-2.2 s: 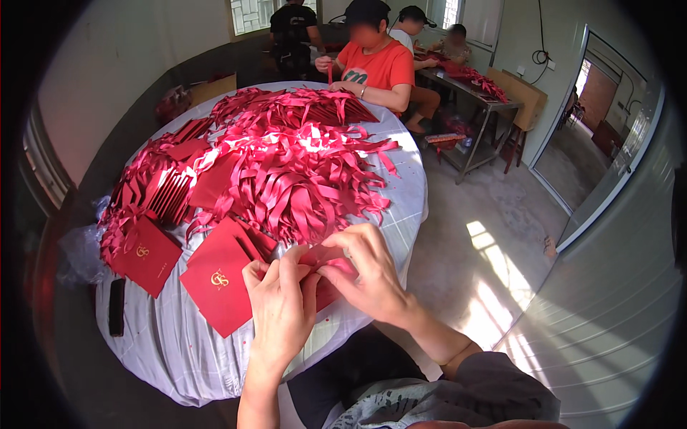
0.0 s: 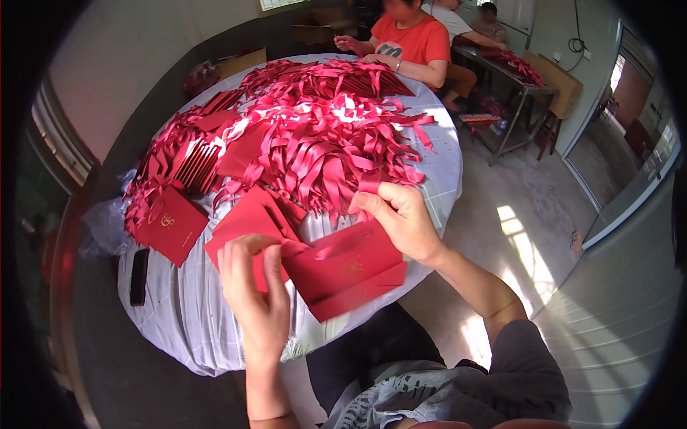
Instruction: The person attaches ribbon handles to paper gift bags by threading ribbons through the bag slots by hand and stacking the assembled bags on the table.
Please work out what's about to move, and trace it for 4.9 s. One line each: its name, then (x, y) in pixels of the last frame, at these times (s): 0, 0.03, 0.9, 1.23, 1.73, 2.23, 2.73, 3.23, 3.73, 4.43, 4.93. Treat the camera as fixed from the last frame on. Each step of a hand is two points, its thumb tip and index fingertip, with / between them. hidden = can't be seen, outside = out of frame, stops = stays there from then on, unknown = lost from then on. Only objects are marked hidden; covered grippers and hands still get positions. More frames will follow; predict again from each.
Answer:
red paper gift bag: (347, 269) (349, 273) (353, 291) (345, 297) (339, 248) (312, 293) (306, 287) (300, 287) (308, 285) (320, 277) (314, 284)
red satin ribbon: (327, 249) (327, 252) (332, 266) (324, 264) (342, 214) (256, 255) (255, 254) (259, 260) (266, 266) (263, 258) (285, 270)
left hand: (272, 248)/(272, 245) (271, 251)/(274, 255) (300, 262)/(316, 257) (293, 258)/(306, 260) (360, 310)/(302, 243) (289, 285)/(280, 265) (277, 280)/(256, 262) (273, 286)/(244, 278) (279, 296)/(278, 286) (281, 290)/(278, 280) (280, 311)/(280, 301)
right hand: (358, 195)/(352, 208) (356, 198)/(351, 210) (348, 230)/(343, 229) (339, 228)/(336, 225) (332, 233)/(332, 217) (269, 246)/(270, 231) (304, 263)/(302, 246) (306, 279)/(296, 264) (330, 281)/(325, 263) (343, 250)/(330, 239) (334, 240)/(327, 240)

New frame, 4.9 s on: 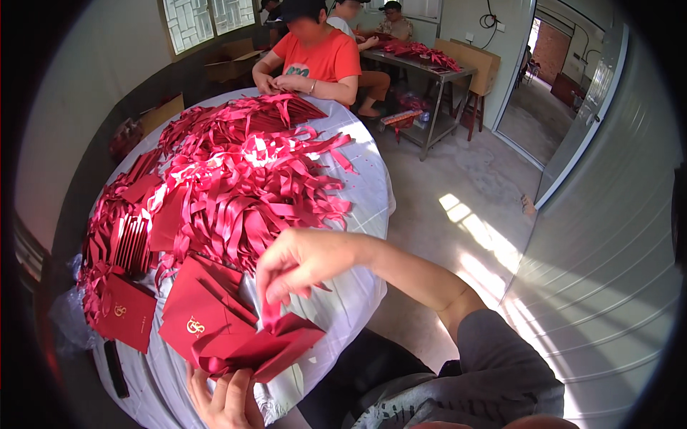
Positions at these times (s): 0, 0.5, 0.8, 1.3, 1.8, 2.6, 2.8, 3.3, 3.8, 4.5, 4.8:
red paper gift bag: (268, 347) (239, 330) (241, 335) (247, 316) (253, 320) (254, 302) (256, 300) (269, 344) (277, 326) (277, 310) (280, 304)
red satin ribbon: (236, 341) (194, 318) (195, 323) (189, 304) (187, 316) (208, 317) (212, 318) (223, 313) hidden hidden hidden
red satin ribbon: hidden (298, 262) (302, 252) (269, 304) (261, 321) (303, 290) (306, 281) (257, 329) (306, 320) (292, 328) (262, 324)
left hand: (247, 380)/(242, 370) (204, 370)/(197, 351) (205, 371)/(199, 353) (212, 336)/(205, 319) (226, 338)/(219, 318) (242, 335)/(237, 311) (244, 339)/(237, 313) (246, 334)/(227, 321) (245, 332)/(231, 331) (259, 335)/(246, 318) (262, 332)/(251, 318)
right hand: (272, 300)/(266, 300) (327, 271)/(313, 274) (324, 298)/(323, 293) (257, 323)/(247, 315) (241, 323)/(240, 318) (248, 322)/(255, 318) (253, 323)/(253, 314) (262, 326)/(256, 313) (249, 314)/(254, 305) (203, 291)/(209, 289) (173, 273)/(178, 272)

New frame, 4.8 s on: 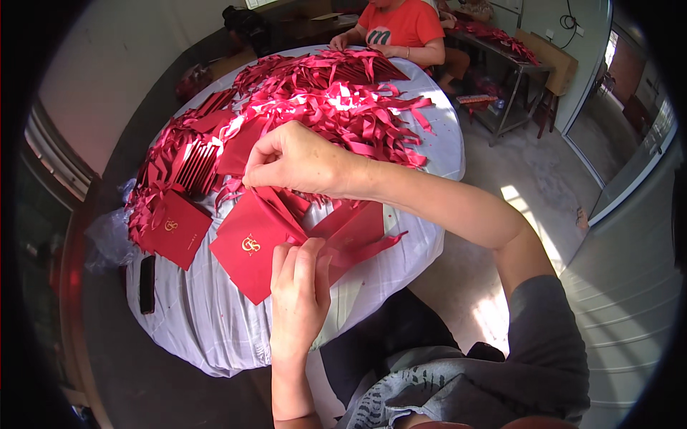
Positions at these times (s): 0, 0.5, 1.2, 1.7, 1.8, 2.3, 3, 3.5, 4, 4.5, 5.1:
red paper gift bag: (349, 234) (318, 235) (309, 235) (310, 233) (313, 233) (326, 230) (321, 249) (321, 249) (338, 232) (345, 232) (347, 233)
red satin ribbon: hidden (260, 226) (253, 224) (253, 221) (246, 220) hidden hidden hidden hidden hidden hidden
red satin ribbon: (327, 249) (317, 252) (309, 258) (341, 232) (343, 232) (351, 256) (334, 245) (334, 244) (360, 275) (370, 235) (370, 242)
left hand: (323, 259)/(318, 241) (291, 250)/(286, 236) (278, 244)/(271, 229) (282, 244)/(273, 226) (284, 245)/(276, 226) (304, 228)/(300, 213) (310, 228)/(309, 216) (309, 230)/(307, 216) (329, 241)/(332, 222) (334, 240)/(340, 221) (333, 238)/(338, 218)
right hand: (250, 184)/(254, 185) (322, 235)/(330, 227) (324, 271)/(330, 261) (403, 225)/(397, 219) (407, 218)/(402, 211) (388, 214)/(373, 206) (333, 230)/(337, 234) (333, 231)/(336, 233) (347, 237)/(353, 242) (350, 239)/(361, 235) (349, 238)/(354, 235)

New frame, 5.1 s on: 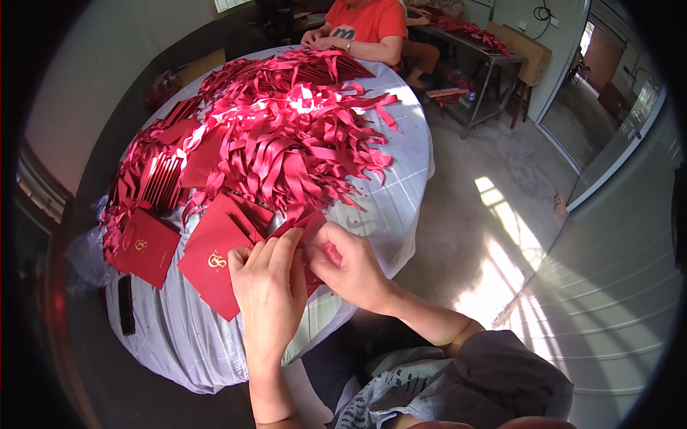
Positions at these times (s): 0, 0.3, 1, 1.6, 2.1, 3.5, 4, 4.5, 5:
red paper gift bag: (306, 247) (302, 249) (304, 255) (309, 270) (320, 262) (314, 268) (324, 274) stops
red satin ribbon: (332, 253) (332, 244) (321, 240) (311, 242) (336, 249) (296, 202) (284, 208) (296, 199) (298, 195)
left hand: (292, 252)/(295, 232) (290, 252)/(294, 231) (290, 258)/(293, 239) (294, 259)/(293, 241) (307, 260)/(295, 243) (307, 268)/(298, 263) (302, 259)/(293, 256) stops
right hand: (310, 250)/(315, 247) (311, 247)/(316, 245) (305, 250)/(310, 245) (311, 248)/(307, 227) (307, 244)/(302, 240) (300, 162)/(311, 183) (284, 240)/(299, 240) (279, 210)/(279, 213) (282, 222)/(286, 215)

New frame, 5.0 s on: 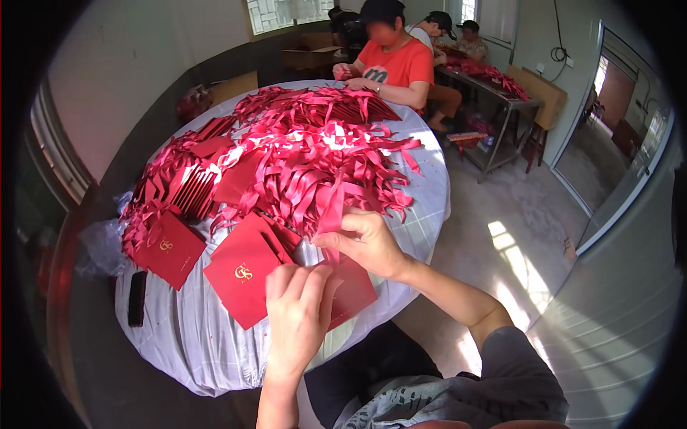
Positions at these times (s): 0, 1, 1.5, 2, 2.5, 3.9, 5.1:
red paper gift bag: (343, 290) (325, 318) (321, 317) (172, 261) (179, 262) stops
red paper gift bag: (245, 275) (245, 275) (245, 275) (245, 275) (252, 276) (282, 301) (281, 277)
red satin ribbon: (332, 220) (311, 287) (301, 287) (147, 235) hidden hidden hidden
left hand: (329, 279)/(323, 271) (279, 283)/(279, 273) (266, 284)/(268, 277) (138, 237)/(132, 241) (223, 273)/(218, 258) (270, 323)/(270, 310) (249, 292)/(247, 283)
right hand: (315, 241)/(318, 236) (306, 245)/(308, 247) (296, 246)/(303, 249) (287, 244)/(281, 240) (292, 252)/(286, 248) (329, 294)/(317, 292) (321, 321)/(318, 312)

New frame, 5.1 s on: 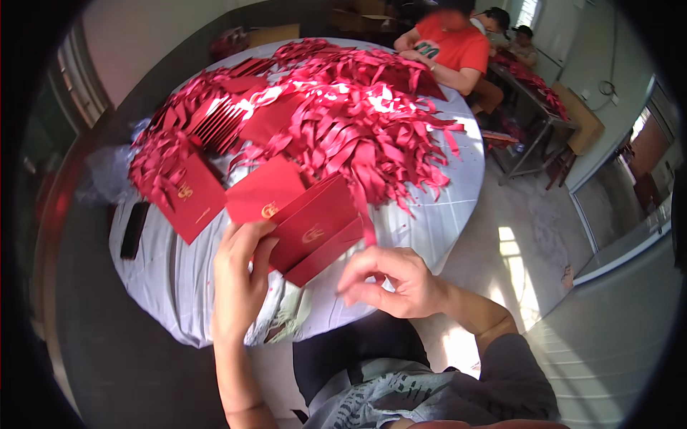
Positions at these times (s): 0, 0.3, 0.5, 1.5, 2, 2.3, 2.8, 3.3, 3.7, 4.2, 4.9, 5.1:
red paper gift bag: (313, 232) (324, 237) (323, 240) (339, 224) (347, 220) (345, 218) (352, 247) (359, 252) (370, 235) (367, 235) (306, 231) (301, 233)
red satin ribbon: (367, 227) (347, 244) (339, 248) (331, 243) (340, 238) (346, 245) (375, 272) (370, 273) (336, 246) (327, 233) (326, 231) (342, 231)
left hand: (268, 242)/(269, 231) (282, 235)/(287, 223) (285, 236)/(291, 225) (305, 244)/(310, 222) (310, 247)/(320, 222) (311, 247)/(320, 222) (315, 251)/(308, 229) (320, 253)/(326, 239) (327, 256)/(336, 235) (318, 250)/(324, 236) (268, 224)/(265, 212) (263, 233)/(263, 219)
right hand: (349, 289)/(348, 278) (320, 241)/(326, 236) (314, 246)/(324, 241) (327, 242)/(333, 240) (329, 240)/(336, 241) (331, 246)/(338, 232) (334, 231)/(340, 231) (327, 213)/(325, 217) (293, 165)/(289, 172) (273, 153)/(274, 153) (360, 235)/(358, 232) (393, 231)/(386, 228)

